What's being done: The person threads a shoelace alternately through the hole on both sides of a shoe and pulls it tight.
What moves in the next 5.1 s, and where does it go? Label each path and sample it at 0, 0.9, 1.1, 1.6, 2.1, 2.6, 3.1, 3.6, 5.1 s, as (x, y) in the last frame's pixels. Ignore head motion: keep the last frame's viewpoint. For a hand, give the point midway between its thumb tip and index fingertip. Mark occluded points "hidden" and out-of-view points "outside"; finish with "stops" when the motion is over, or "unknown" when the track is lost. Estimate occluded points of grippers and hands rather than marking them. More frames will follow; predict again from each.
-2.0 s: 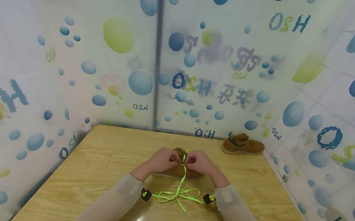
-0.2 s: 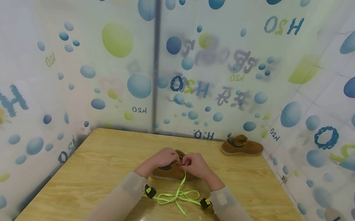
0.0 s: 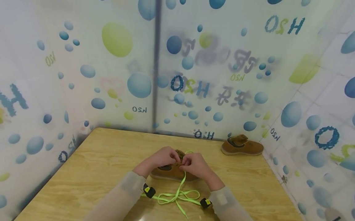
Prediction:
neon green shoelace: (185, 173) (184, 169) (184, 169) (184, 169) (184, 168) (183, 166) stops
left hand: (175, 162) (175, 162) (175, 160) (174, 161) (172, 157) (169, 154) (164, 153) (163, 152) (150, 136)
right hand: (178, 168) (179, 166) (180, 165) (179, 166) (188, 173) (181, 166) stops

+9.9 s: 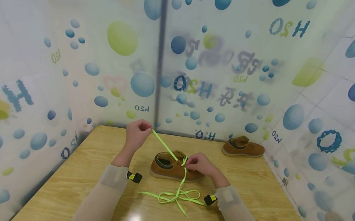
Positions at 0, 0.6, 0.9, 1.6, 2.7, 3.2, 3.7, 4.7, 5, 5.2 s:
neon green shoelace: (184, 163) (184, 163) (184, 164) (184, 164) (184, 164) (184, 164) (185, 165) (188, 164) (190, 162) (193, 159)
left hand: (148, 128) (147, 136) (149, 143) (145, 145) (176, 163) stops
right hand: (183, 167) (183, 167) (183, 167) (182, 167) (182, 167) (183, 166) (182, 174) (184, 161) (188, 157) (191, 154)

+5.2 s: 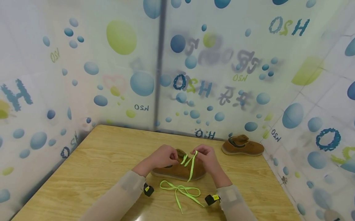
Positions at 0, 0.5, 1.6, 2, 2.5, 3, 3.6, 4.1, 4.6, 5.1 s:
neon green shoelace: (192, 158) (197, 154) (202, 154) (204, 154) (204, 155) (202, 163) (193, 170) (190, 169) stops
left hand: (175, 163) (175, 163) (175, 163) (175, 162) (176, 161) (177, 150) (178, 154) stops
right hand: (191, 153) (202, 143) (225, 134) (231, 133) (235, 133) (222, 135) (192, 150) (186, 156) stops

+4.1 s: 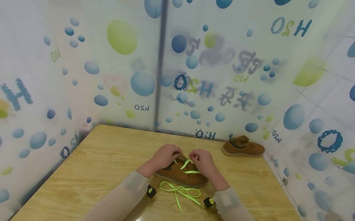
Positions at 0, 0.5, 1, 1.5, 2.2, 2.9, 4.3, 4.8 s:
neon green shoelace: (190, 170) (189, 170) (189, 170) (189, 170) (188, 169) (188, 165) (187, 164) (187, 162)
left hand: (179, 156) (179, 156) (179, 156) (179, 156) (180, 158) (179, 159) (175, 156) (172, 152)

